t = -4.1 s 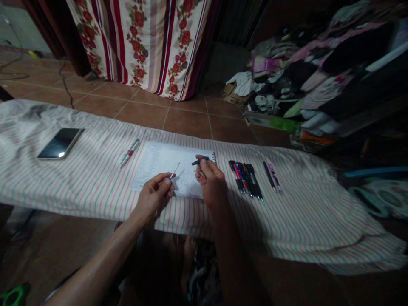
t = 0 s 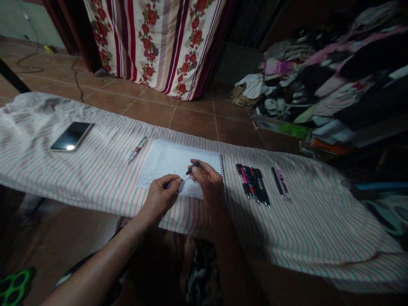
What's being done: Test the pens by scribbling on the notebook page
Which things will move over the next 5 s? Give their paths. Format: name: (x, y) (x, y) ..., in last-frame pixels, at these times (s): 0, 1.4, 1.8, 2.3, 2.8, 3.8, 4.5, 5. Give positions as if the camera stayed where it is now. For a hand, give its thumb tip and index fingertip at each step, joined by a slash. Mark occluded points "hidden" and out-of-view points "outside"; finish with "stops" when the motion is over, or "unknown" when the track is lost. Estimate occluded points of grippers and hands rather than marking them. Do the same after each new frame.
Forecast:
left hand: (183, 181)/(183, 183) (181, 182)/(185, 180) (179, 182)/(185, 181) (180, 182)/(184, 179) (179, 181)/(182, 177) (185, 186)/(191, 178) (186, 182)/(185, 173) (186, 184)/(187, 175)
right hand: (193, 167)/(191, 161) (184, 172)/(185, 169) (185, 172)/(186, 172) (184, 172)/(186, 174) (183, 171)/(184, 172) (185, 166)/(196, 183) (191, 168)/(188, 165) (187, 167)/(191, 171)

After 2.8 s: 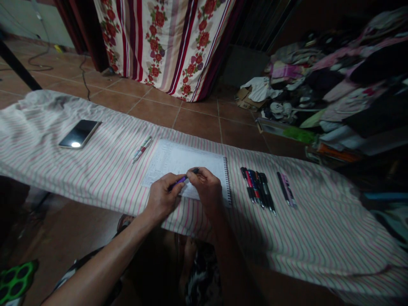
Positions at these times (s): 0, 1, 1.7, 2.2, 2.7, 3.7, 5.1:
purple pen: (182, 179) (189, 183) (185, 179) stops
black pen grip section: (193, 172) (201, 175) (191, 173) (198, 172) (196, 172) (192, 172) (192, 173)
left hand: (184, 183)/(187, 178) (190, 187)/(195, 179) (191, 184)/(189, 175) stops
right hand: (188, 172)/(189, 174) (190, 168)/(200, 185) (196, 170)/(193, 166) (193, 169)/(196, 173) (193, 172)/(194, 173) (196, 169)/(191, 164) (194, 171)/(191, 169)

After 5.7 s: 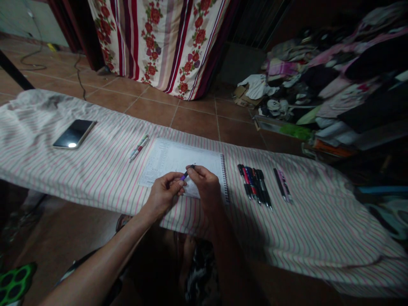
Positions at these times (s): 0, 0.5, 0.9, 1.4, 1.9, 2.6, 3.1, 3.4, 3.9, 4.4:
purple pen: (183, 178) (185, 178) (186, 179) (183, 177) (180, 177) (185, 182) stops
black pen grip section: (189, 171) (189, 171) (190, 172) (187, 170) (184, 169) (191, 175) (194, 180) stops
left hand: (189, 182)/(186, 177) (190, 183)/(186, 179) (192, 184)/(186, 181) (188, 181)/(183, 179) (184, 180)/(181, 178) (191, 185)/(186, 184) stops
right hand: (189, 169)/(186, 167) (191, 168)/(187, 166) (192, 169)/(187, 167) (205, 167)/(205, 160) (208, 182)/(205, 181) (207, 169)/(203, 167) (205, 169)/(202, 168) (204, 169)/(201, 168) (200, 171)/(199, 169) (200, 172)/(198, 170)

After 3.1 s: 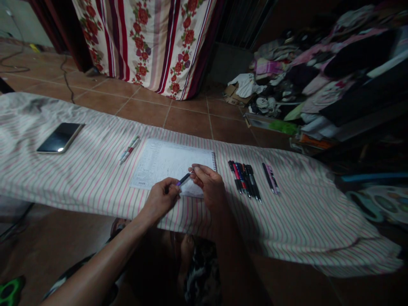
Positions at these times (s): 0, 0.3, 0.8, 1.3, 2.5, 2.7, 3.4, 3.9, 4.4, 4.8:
right hand: (195, 166)/(193, 166) (194, 167)/(192, 166) (190, 168)/(189, 167) (190, 169)/(189, 168) (188, 167)/(188, 173) (190, 166)/(185, 167) (186, 167)/(187, 171) (190, 168)/(187, 164) (188, 166)/(187, 170) (188, 169)/(187, 169)

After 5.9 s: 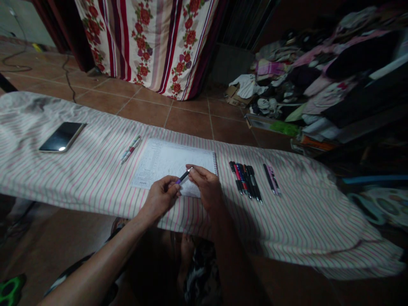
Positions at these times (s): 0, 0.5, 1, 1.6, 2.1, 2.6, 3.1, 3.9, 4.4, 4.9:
purple pen: (179, 180) (179, 180) (177, 180) (178, 181) (179, 181) (160, 175) (157, 172) (166, 173) (182, 161) (214, 168)
black pen grip section: (184, 175) (184, 174) (183, 175) (184, 176) (184, 176) (154, 162) (151, 160) (154, 164) (168, 155) (198, 162)
left hand: (182, 185)/(181, 184) (182, 184)/(181, 182) (179, 185)/(179, 182) (181, 185)/(180, 183) (182, 185)/(180, 184) (158, 170)/(161, 164) (157, 171)/(159, 164) (161, 169)/(168, 163) (173, 172)/(177, 171) (180, 208)/(187, 204)
right hand: (191, 168)/(187, 166) (191, 168)/(187, 166) (189, 168)/(188, 169) (189, 168)/(186, 167) (188, 166)/(185, 167) (162, 198)/(166, 164) (158, 190)/(164, 166) (163, 179)/(164, 164) (184, 157)/(180, 157) (205, 158)/(206, 159)

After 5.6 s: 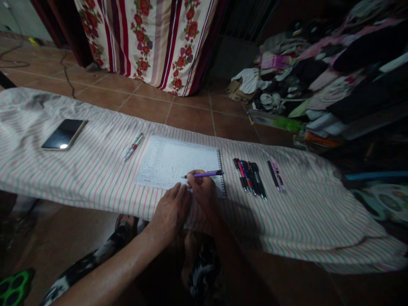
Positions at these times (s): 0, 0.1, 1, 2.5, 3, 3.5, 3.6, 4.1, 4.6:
purple pen: (203, 174) (202, 174) (201, 174) (183, 160) (179, 160) (180, 161) (184, 161) (200, 165) (237, 174)
black pen grip section: (189, 176) (189, 177) (188, 177) (170, 159) (168, 162) (168, 162) (170, 161) (183, 166) (225, 182)
left hand: (189, 205)/(195, 196) (188, 204)/(195, 196) (189, 204)/(194, 197) (165, 190)/(171, 183) (157, 188)/(164, 179) (157, 189)/(164, 180) (157, 188)/(163, 179) (158, 186)/(164, 184) (170, 182)/(174, 177)
right hand: (189, 174)/(188, 177) (188, 174)/(188, 177) (187, 175)/(187, 178) (168, 159)/(169, 159) (166, 160)/(166, 162) (167, 160)/(166, 163) (169, 159)/(169, 162) (185, 161)/(182, 166) (227, 174)/(231, 170)

